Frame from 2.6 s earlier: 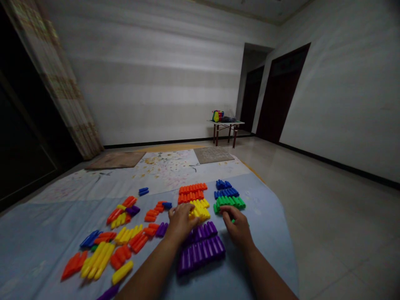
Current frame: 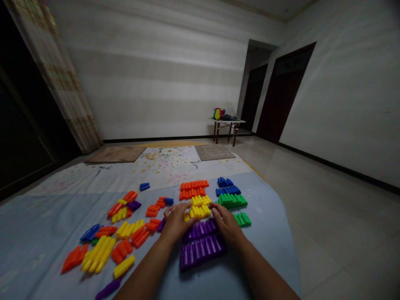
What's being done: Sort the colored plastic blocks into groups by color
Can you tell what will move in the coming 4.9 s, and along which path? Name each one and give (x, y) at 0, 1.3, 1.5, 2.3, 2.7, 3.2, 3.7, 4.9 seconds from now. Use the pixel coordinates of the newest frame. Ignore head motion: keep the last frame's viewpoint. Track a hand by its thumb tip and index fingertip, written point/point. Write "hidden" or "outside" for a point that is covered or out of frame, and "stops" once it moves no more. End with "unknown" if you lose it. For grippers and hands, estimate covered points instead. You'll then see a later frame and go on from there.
yellow ridged block: (126, 231) hidden hidden (134, 223) (137, 216) (179, 216) (185, 216) (182, 220)
left hand: (193, 218)/(192, 206) (126, 222)/(130, 216) (129, 225)/(132, 215) (132, 231)/(139, 215) (138, 223)/(139, 210) (178, 223)/(180, 210) (185, 223)/(187, 208) (109, 237)/(107, 238)
right hand: (214, 211)/(208, 206) (222, 213)/(217, 212) (222, 214)/(217, 212) (221, 212)/(216, 211) (222, 213)/(217, 211) (222, 212)/(217, 211) (223, 211)/(218, 210) (220, 216)/(216, 214)

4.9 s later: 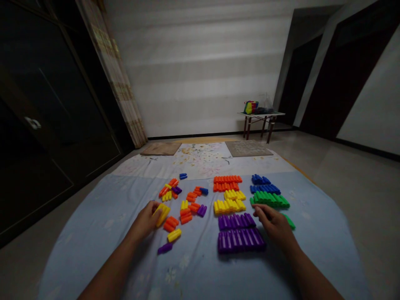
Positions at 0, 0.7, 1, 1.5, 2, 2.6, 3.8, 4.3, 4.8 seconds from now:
yellow ridged block: (163, 211) (170, 203) (179, 199) (199, 207) (204, 206) (240, 190) (216, 189) (217, 195) (218, 195)
yellow ridged block: (158, 221) (166, 214) (175, 210) (192, 214) (172, 211) stops
left hand: (163, 209)/(161, 209) (170, 198)/(169, 203) (180, 194)/(179, 201) (207, 217)/(207, 210) (179, 210)/(178, 201) (207, 221)/(209, 216) (207, 226)/(211, 227) stops
right hand: (257, 209)/(252, 208) (257, 209)/(252, 207) (251, 208)/(246, 206) (201, 205)/(200, 205) (209, 205)/(210, 204) (244, 193)/(242, 189) (217, 194)/(218, 190) (216, 192)/(214, 192) unknown

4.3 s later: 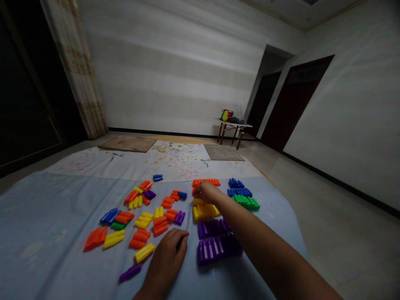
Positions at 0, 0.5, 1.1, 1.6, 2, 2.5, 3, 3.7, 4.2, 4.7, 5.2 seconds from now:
small blue block: (182, 195) (182, 195) (182, 195) (182, 195) (182, 195) (182, 195) (182, 195) (182, 195) (182, 195) (181, 200) (179, 205)
left hand: (187, 238)/(190, 237) (185, 238)/(189, 237) (184, 240)/(189, 235) (185, 242)/(190, 239) (187, 246)/(192, 235) (187, 246)/(192, 237) (187, 249)/(194, 238) (189, 247)/(195, 239) (186, 249)/(194, 241) (185, 250)/(193, 242) (185, 243)/(192, 237)

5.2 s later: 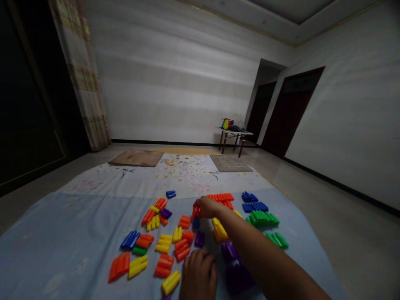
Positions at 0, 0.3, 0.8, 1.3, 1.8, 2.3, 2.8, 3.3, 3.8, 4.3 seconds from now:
orange ridged block: (197, 211) (200, 214) (217, 204) (234, 196) (219, 193) (214, 195) stops
small blue block: (196, 223) (195, 225) (194, 244) (202, 243) stops
left hand: (210, 266)/(215, 259) (201, 250)/(190, 236) (198, 250)/(189, 235) (203, 255)/(202, 239) (215, 262)/(220, 258) (213, 263)/(220, 259) (213, 263)/(221, 259) (213, 263)/(221, 259) (213, 262)/(221, 258) (212, 264)/(220, 261)
right hand: (200, 218)/(193, 210) (200, 218)/(195, 212) (217, 204)/(215, 195) (235, 192)/(232, 189) (222, 190)/(217, 188) (216, 189)/(213, 188) (216, 199)/(212, 191) (215, 200)/(212, 188) (210, 200)/(206, 190) (187, 225)/(182, 215)

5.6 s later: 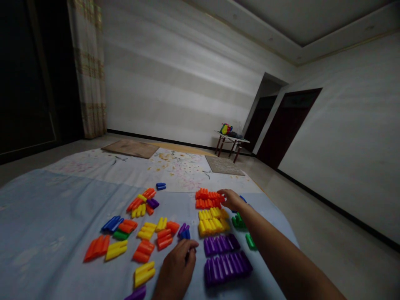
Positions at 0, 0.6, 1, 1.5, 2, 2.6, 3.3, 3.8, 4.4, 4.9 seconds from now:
orange ridged block: (173, 227) (173, 227) (173, 227) (172, 227) (181, 217) (187, 206) (210, 204) stops
left hand: (193, 249)/(199, 249) (193, 249)/(199, 249) (192, 251)/(200, 250) (191, 255)/(195, 258) (192, 254)/(196, 259) (193, 251)/(197, 254) stops
right hand: (224, 203)/(217, 194) (223, 204)/(217, 198) (218, 204)/(211, 200) (174, 230)/(170, 222) (183, 215)/(184, 209) (192, 207)/(194, 209) (211, 202)/(214, 202) (208, 203)/(207, 207) (190, 223)/(187, 223) (229, 224)/(225, 224)

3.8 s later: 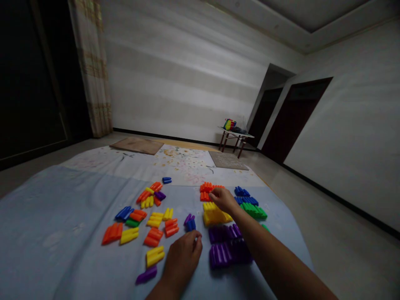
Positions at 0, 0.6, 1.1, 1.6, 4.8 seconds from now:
left hand: (198, 239)/(202, 241) (199, 239)/(201, 243) (200, 240)/(202, 241) (170, 223)/(166, 214) (162, 236)/(162, 224)
right hand: (211, 195)/(211, 199) (194, 213)/(192, 213) (231, 214)/(227, 214) (244, 209)/(239, 208) (249, 213)/(245, 212)

